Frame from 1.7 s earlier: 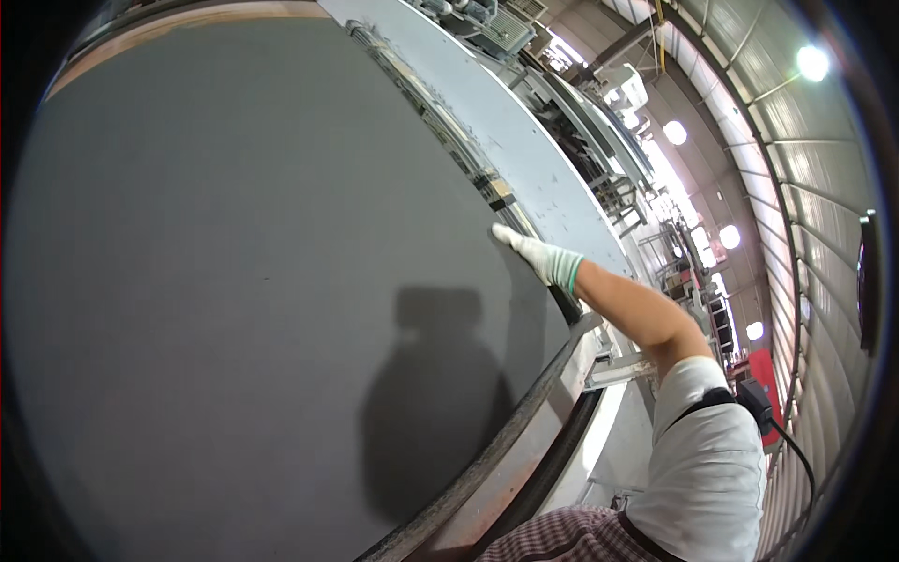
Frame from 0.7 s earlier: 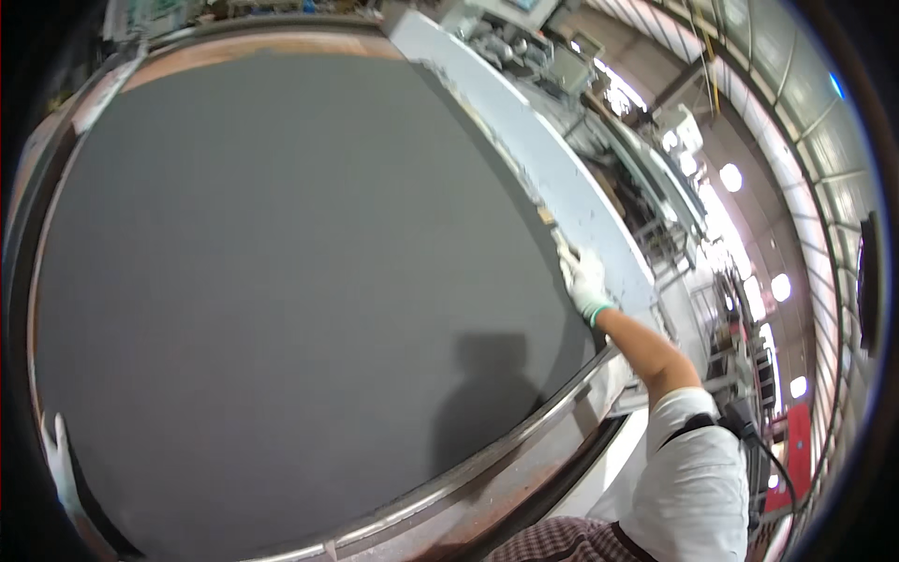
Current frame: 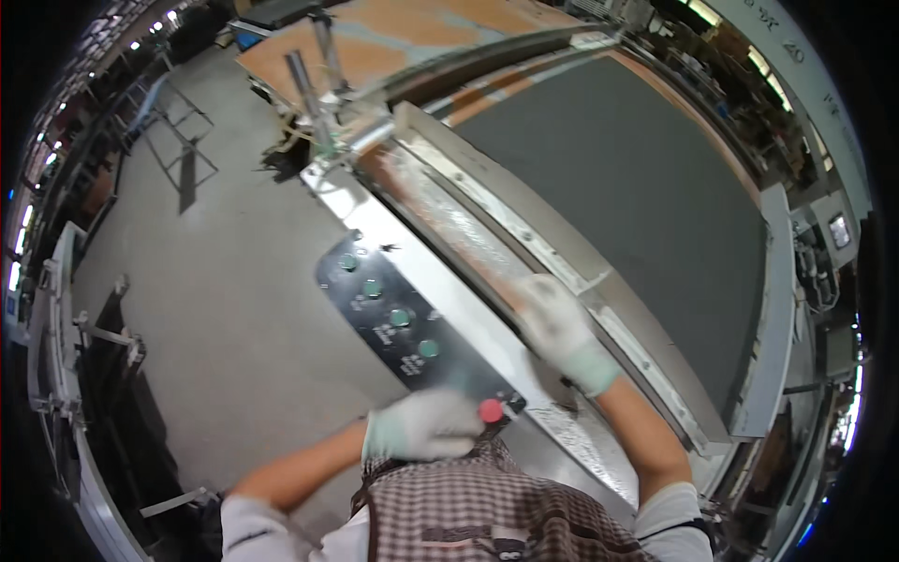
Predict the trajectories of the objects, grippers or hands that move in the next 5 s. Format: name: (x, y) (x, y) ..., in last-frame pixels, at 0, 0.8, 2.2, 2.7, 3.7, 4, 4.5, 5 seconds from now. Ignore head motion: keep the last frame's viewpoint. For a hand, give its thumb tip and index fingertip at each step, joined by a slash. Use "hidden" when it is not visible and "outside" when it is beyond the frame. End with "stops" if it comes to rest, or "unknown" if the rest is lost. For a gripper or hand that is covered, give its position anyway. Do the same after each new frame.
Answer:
long square metal tube: (471, 62) (471, 62) (460, 41) (452, 41) (475, 47) (472, 46) (489, 69) (484, 56)
left hand: (468, 444)/(476, 427) (227, 346)/(242, 327) (384, 127)/(403, 110) (381, 131)/(386, 136) (478, 80)/(485, 66) (478, 81)/(484, 73) (470, 84)/(482, 91) (442, 91)/(453, 102)
right hand: (534, 314)/(527, 287) (415, 349)/(419, 334) (400, 379)/(429, 384) (342, 317)/(356, 311) (406, 125)/(410, 128) (391, 123)/(400, 123) (319, 139)/(327, 145) (331, 285)/(349, 287)

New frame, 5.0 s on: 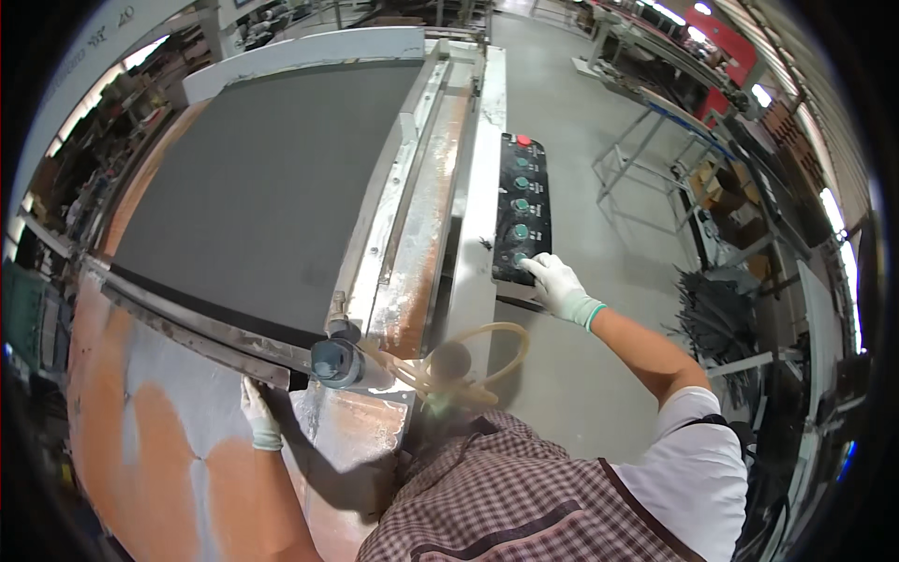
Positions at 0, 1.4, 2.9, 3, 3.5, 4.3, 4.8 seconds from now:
long square metal tube: (185, 333) (151, 407) (221, 453) stops
left hand: (244, 377)/(249, 365) (337, 461)/(326, 478) (342, 486)/(338, 489) (342, 488)/(339, 490) (366, 484)/(356, 486) (351, 494)/(347, 498) (429, 507)/(413, 502)
right hand: (533, 281)/(524, 265) (448, 306)/(441, 300) (442, 326)/(438, 319) (444, 326)/(439, 317) (457, 322)/(457, 318) (463, 228)/(470, 233) (547, 325)/(535, 315)

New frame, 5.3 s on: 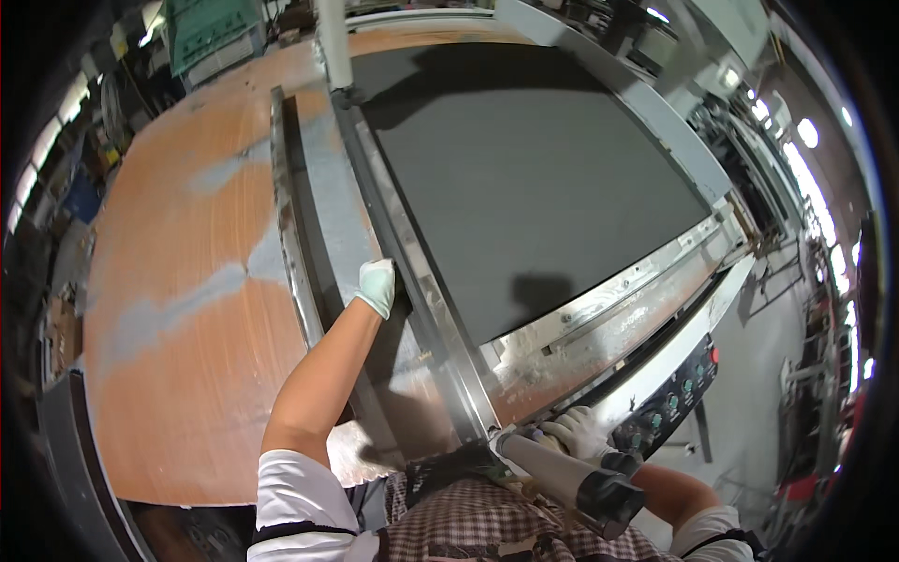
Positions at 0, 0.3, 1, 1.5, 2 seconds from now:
long square metal tube: (292, 246) (292, 246) (292, 246) (292, 246) (283, 217)
bundle of dark foam strips: (379, 232) (309, 191) (334, 217) (158, 328) (150, 343)
left hand: (389, 254)/(397, 258) (341, 228)/(351, 231) (373, 371)/(388, 362) (186, 424)/(170, 415) (319, 252)/(295, 230)
right hand: (552, 443)/(546, 425) (531, 415)/(528, 403) (552, 407)/(550, 402) (540, 428)/(544, 413) (542, 429)/(547, 415)

